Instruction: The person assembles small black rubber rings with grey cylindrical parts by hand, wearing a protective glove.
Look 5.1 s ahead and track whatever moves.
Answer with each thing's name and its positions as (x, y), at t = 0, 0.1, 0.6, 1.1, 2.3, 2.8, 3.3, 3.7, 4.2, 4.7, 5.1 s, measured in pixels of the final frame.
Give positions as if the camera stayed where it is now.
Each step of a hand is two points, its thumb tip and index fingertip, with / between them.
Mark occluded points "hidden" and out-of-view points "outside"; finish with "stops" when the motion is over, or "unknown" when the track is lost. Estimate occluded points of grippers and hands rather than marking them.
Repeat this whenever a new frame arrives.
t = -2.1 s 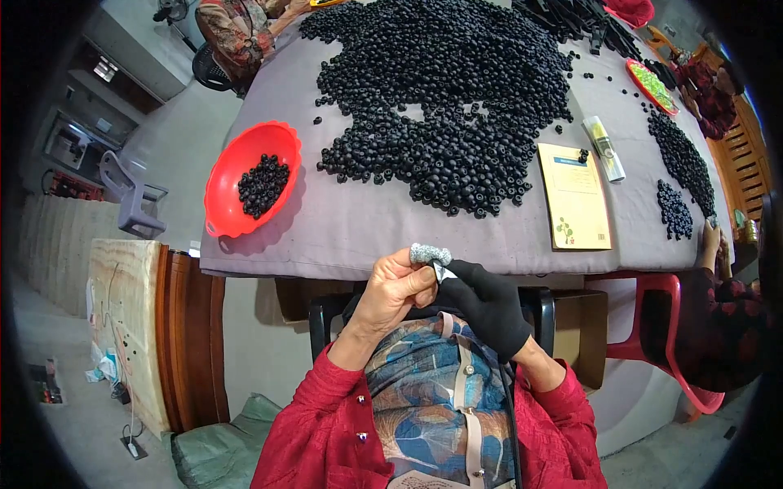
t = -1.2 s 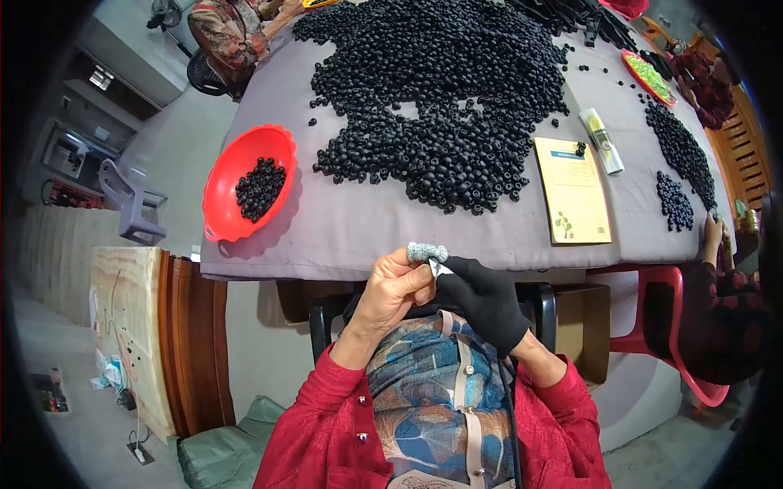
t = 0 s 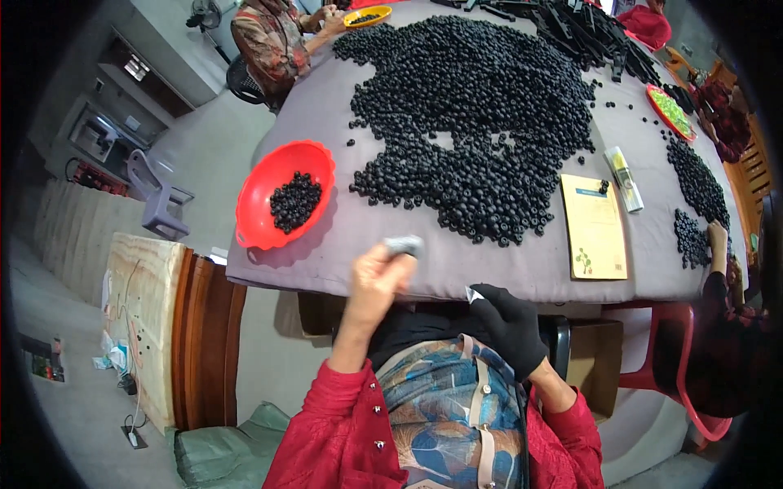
small metal trimming knife: (473, 295) (475, 294) (541, 261) (518, 269) (489, 274) (472, 285) (470, 291) (470, 298) stops
black rubber ring: (415, 253) (343, 221) hidden hidden hidden hidden hidden hidden hidden hidden hidden
left hand: (410, 261)/(415, 247) (343, 223)/(345, 211) (343, 212)/(339, 212) (440, 226)/(432, 210) (469, 287)/(474, 270) (464, 283)/(473, 269) (456, 287)/(458, 268) (450, 284)/(460, 277) (456, 289)/(469, 277) stops
right hand: (477, 306)/(476, 289) (478, 305)/(476, 290) (547, 265)/(533, 261) (526, 271)/(511, 270) (493, 280)/(485, 274) (475, 300)/(469, 282) (480, 297)/(471, 287) (478, 307)/(471, 292) stops

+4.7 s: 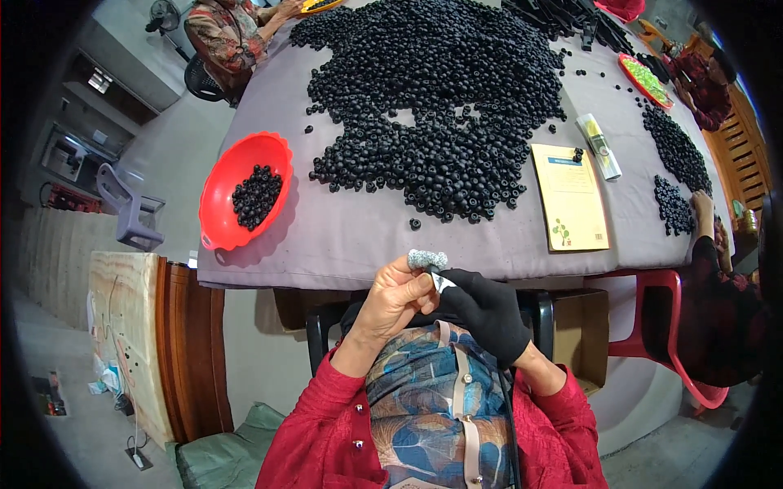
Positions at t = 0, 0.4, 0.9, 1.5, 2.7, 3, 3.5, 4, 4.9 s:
small metal trimming knife: (442, 282) (442, 282) (442, 282) (440, 282) (440, 278) (440, 279) (440, 278) (441, 271) (456, 270)
black rubber ring: (433, 269) (433, 269) (432, 269) (432, 271) (432, 265) (430, 267) (431, 267) (432, 269) (407, 243)
left hand: (429, 274)/(441, 260) (428, 274)/(440, 261) (427, 274)/(441, 261) (427, 277)/(439, 264) (425, 268)/(437, 258) (424, 270)/(438, 258) (424, 273)/(436, 260) (429, 274)/(440, 264) (400, 247)/(407, 241)
right hand: (449, 295)/(443, 276) (450, 294)/(443, 276) (448, 293)/(443, 276) (447, 295)/(442, 278) (448, 290)/(440, 272) (449, 291)/(441, 273) (449, 290)/(441, 273) (447, 289)/(440, 272) (460, 278)/(456, 266)

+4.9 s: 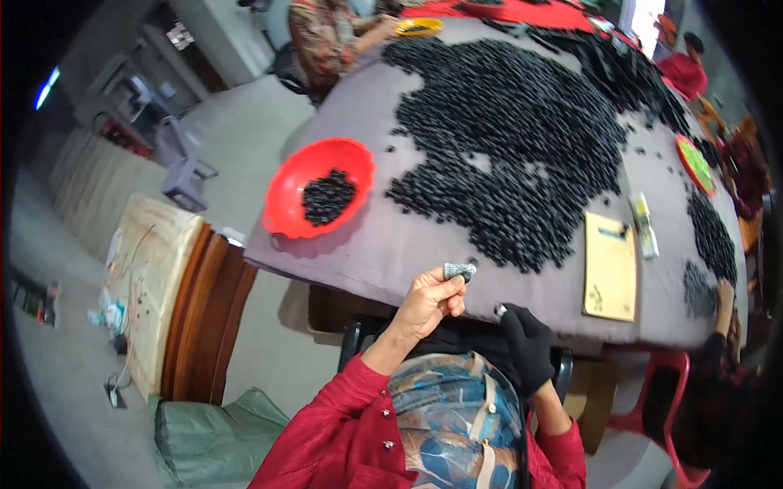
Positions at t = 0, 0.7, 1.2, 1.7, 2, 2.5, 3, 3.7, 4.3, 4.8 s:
black rubber ring: (472, 260) (472, 260) (474, 257) (486, 294) (491, 306) stops
left hand: (459, 279)/(466, 274) (433, 251)/(432, 242) (474, 265)/(470, 257) (478, 292)/(491, 291) (481, 303)/(490, 301) stops
right hand: (503, 318)/(501, 307) (493, 320)/(490, 311) (491, 329)/(492, 313) (504, 321)/(499, 308) (507, 321)/(498, 307) (510, 322)/(498, 309) (495, 332)/(492, 314) stops

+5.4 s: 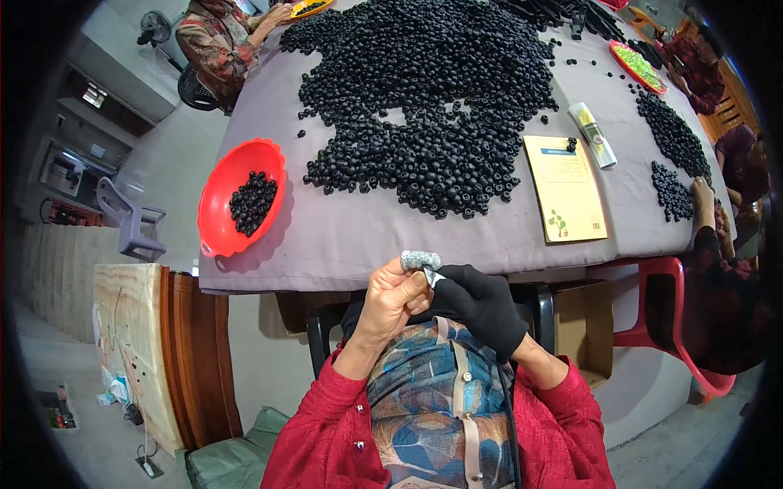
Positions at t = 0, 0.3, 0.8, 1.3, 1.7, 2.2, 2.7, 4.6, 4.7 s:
small metal trimming knife: (433, 276) (435, 276) (434, 278) (445, 271) (440, 272) (450, 266) (451, 264) (440, 274) (438, 276)
black rubber ring: (427, 268) (429, 267) (424, 265) (307, 220) hidden hidden hidden hidden hidden
black rubber ring: hidden hidden hidden hidden hidden (443, 214) (442, 226) (427, 268) (428, 267)
left hand: (422, 272)/(433, 262) (425, 272)/(436, 262) (418, 271)/(432, 257) (310, 220)/(307, 212) (307, 201)/(302, 191) (449, 221)/(440, 211) (449, 236)/(438, 225) (427, 273)/(432, 263) (426, 271)/(433, 261)
right hand: (442, 289)/(437, 275) (445, 290)/(438, 275) (444, 292)/(437, 274) (450, 279)/(446, 269) (444, 279)/(442, 267) (457, 276)/(453, 266) (456, 280)/(453, 263) (448, 284)/(436, 274) (448, 285)/(436, 275)

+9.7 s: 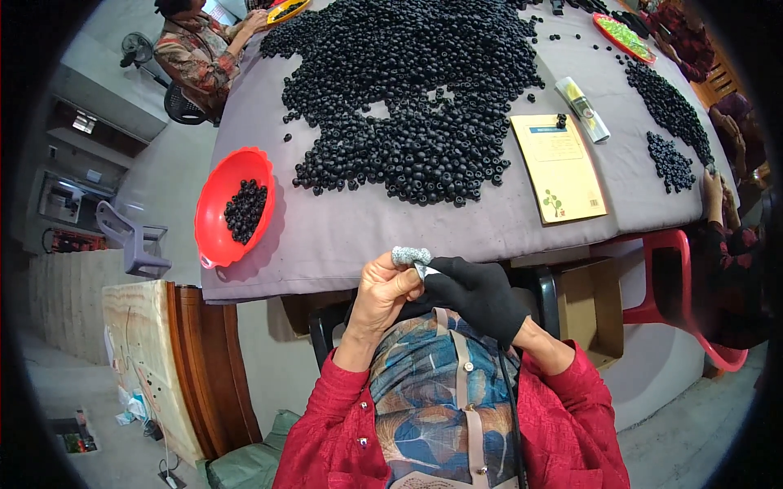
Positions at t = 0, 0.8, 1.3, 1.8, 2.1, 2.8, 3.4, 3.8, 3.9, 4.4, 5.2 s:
small metal trimming knife: (426, 270) (429, 273) (436, 267) (430, 266) (430, 269) (478, 224) (459, 212) stops
black rubber ring: (417, 264) (419, 261) (382, 237) (373, 214) (369, 202) (537, 227) hidden hidden hidden (438, 194) hidden
left hand: (417, 268)/(423, 258) (417, 268)/(424, 254) (377, 243)/(383, 238) (228, 209)/(239, 206) (354, 198)/(355, 200) (450, 242)/(452, 235) (552, 243)/(550, 238) (548, 235)/(547, 229) (546, 236)/(545, 233) (427, 211)/(424, 201) (390, 197)/(384, 183)
right hand: (434, 283)/(427, 268) (437, 285)/(430, 267) (444, 280)/(439, 263) (436, 277)/(431, 262) (437, 278)/(433, 263) (482, 232)/(476, 226) (465, 227)/(463, 218) stops

